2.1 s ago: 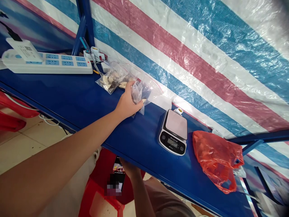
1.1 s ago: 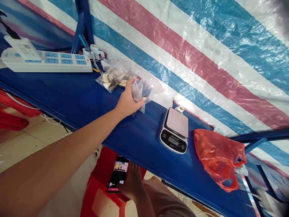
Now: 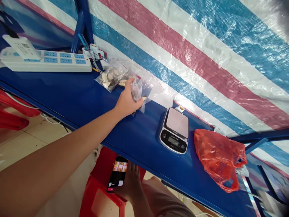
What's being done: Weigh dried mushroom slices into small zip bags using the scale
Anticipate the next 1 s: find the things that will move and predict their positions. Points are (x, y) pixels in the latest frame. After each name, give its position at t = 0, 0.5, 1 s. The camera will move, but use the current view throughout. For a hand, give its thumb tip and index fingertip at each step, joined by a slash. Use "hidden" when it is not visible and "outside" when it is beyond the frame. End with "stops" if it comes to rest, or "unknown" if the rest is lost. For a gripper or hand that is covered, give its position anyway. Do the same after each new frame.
right hand: (114, 192)/(124, 163) (115, 193)/(125, 161) (120, 183)/(128, 156)

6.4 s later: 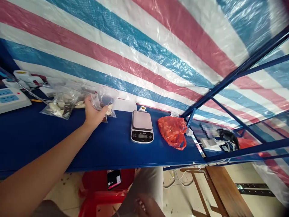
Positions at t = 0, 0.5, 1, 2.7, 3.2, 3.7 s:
small clear zip bags with few mushroom slices: (103, 104) (106, 105) (116, 114) (161, 134) (152, 114) (188, 158)
left hand: (106, 105)/(94, 97) (110, 108)/(96, 97) (118, 113)/(111, 102) (172, 134)/(160, 115) (162, 112)/(157, 110) (194, 182)/(190, 136)

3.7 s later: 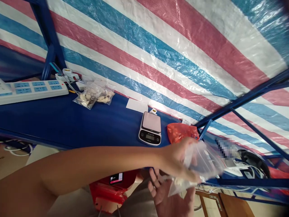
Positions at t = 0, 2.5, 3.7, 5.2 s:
small clear zip bags with few mushroom slices: (196, 166) (204, 140) (230, 183) (229, 177)
red plastic bag: (182, 133) (182, 133) (182, 134) (194, 148)
left hand: (201, 191)/(201, 144) (196, 157)/(226, 131) (193, 149)/(196, 149) (187, 153)/(195, 137)

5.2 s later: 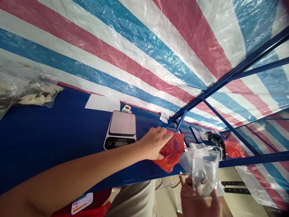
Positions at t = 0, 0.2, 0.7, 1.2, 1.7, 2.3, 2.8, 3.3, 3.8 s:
small clear zip bags with few mushroom slices: (202, 171) (215, 176) (202, 172) (206, 173) (192, 167) (181, 156) (174, 148) (173, 142) (208, 164)
red plastic bag: (171, 151) (167, 154) (170, 153) (171, 159) (165, 156) (162, 160) (162, 158) (165, 157) (164, 157)
left hand: (164, 155)/(172, 136) (160, 146)/(168, 144) (163, 141)/(165, 139) (173, 147)/(172, 147) (171, 139)/(170, 136) (173, 151)/(183, 141) (171, 143)/(172, 143) (171, 134)/(174, 130) (170, 136)/(175, 128)
right hand: (214, 190)/(203, 178) (225, 197)/(213, 181) (213, 189)/(204, 178) (218, 189)/(209, 181) (198, 176)/(206, 178) (174, 158)/(180, 149) (172, 151)/(172, 139) (180, 141)/(179, 142) (222, 175)/(218, 172)

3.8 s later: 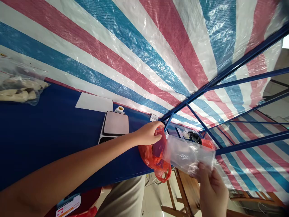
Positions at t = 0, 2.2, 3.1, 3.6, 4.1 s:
small clear zip bags with few mushroom slices: (189, 157) (57, 118) (79, 99) stops
red plastic bag: (154, 154) hidden hidden (152, 147) (152, 147)
left hand: (161, 135)/(164, 128) (33, 105)/(32, 94) (21, 84)/outside outside (46, 83)/(8, 54)

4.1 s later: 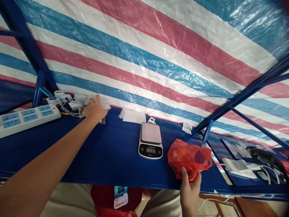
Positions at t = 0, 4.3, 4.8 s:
red plastic bag: (188, 159) (180, 150) (180, 150)
clear zip bags filled with mushroom slices: (93, 105) (210, 178) (214, 189)
left hand: (111, 107)/(98, 96) (196, 206)/(226, 159) outside/(234, 170)

